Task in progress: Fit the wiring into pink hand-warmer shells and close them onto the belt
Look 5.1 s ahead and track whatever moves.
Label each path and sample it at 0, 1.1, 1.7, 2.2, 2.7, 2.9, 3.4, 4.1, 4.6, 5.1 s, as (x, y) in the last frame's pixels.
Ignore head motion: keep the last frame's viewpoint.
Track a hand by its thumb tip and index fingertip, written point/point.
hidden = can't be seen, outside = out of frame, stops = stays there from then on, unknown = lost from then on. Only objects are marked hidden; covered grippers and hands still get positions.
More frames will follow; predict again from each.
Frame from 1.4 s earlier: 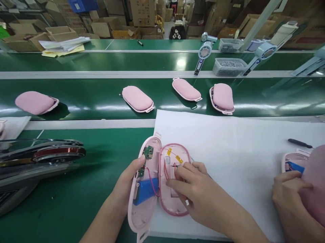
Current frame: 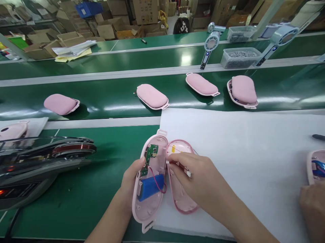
black-handled screwdriver: (210, 167) (210, 167) (210, 167) (202, 176) (193, 188) (187, 184) (179, 185) (175, 184) (222, 164) (230, 162)
left hand: (147, 158)/(165, 160) (156, 166)/(167, 145) (143, 154)/(160, 156) unknown
right hand: (174, 163)/(166, 165) (169, 162)/(172, 174) (215, 170)/(212, 152) unknown

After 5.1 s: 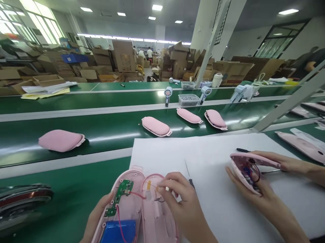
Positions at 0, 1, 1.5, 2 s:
pink shell half with circuit board and blue battery: (116, 223) (120, 234) (124, 231) (130, 229)
right hand: (162, 190)/(157, 187) (134, 209)/(138, 212) (143, 206)/(140, 213) (143, 202)/(147, 213)

